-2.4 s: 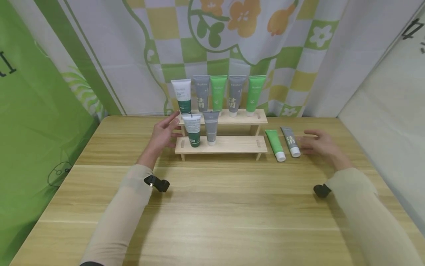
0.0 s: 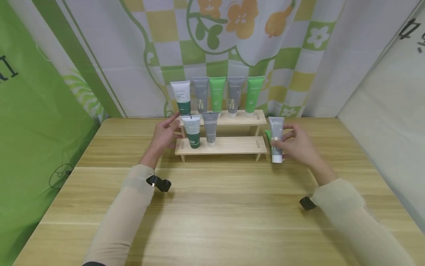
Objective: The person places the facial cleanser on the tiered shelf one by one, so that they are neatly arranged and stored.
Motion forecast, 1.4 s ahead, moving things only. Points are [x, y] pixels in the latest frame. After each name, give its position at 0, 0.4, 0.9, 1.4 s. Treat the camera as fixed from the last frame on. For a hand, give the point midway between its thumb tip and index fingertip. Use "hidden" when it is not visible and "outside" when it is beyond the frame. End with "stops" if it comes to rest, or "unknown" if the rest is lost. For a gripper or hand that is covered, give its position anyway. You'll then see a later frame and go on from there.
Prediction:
gray facial cleanser tube: [276, 138] [260, 139] [239, 132] [230, 129]
right hand: [278, 134] [262, 135] [242, 130] [233, 127]

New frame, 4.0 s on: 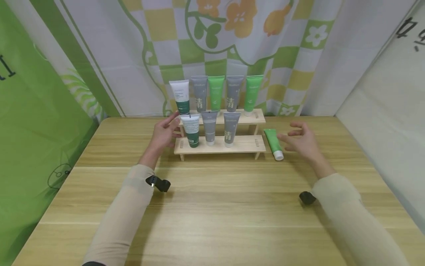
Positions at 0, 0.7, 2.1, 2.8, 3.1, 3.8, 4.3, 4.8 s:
green facial cleanser tube: [274, 144] [274, 144] [276, 139] [277, 125] [269, 124] [255, 127] [253, 128] [251, 129]
right hand: [287, 129] [279, 139] [278, 138] [279, 124] [272, 124] [259, 128] [257, 129] [255, 130]

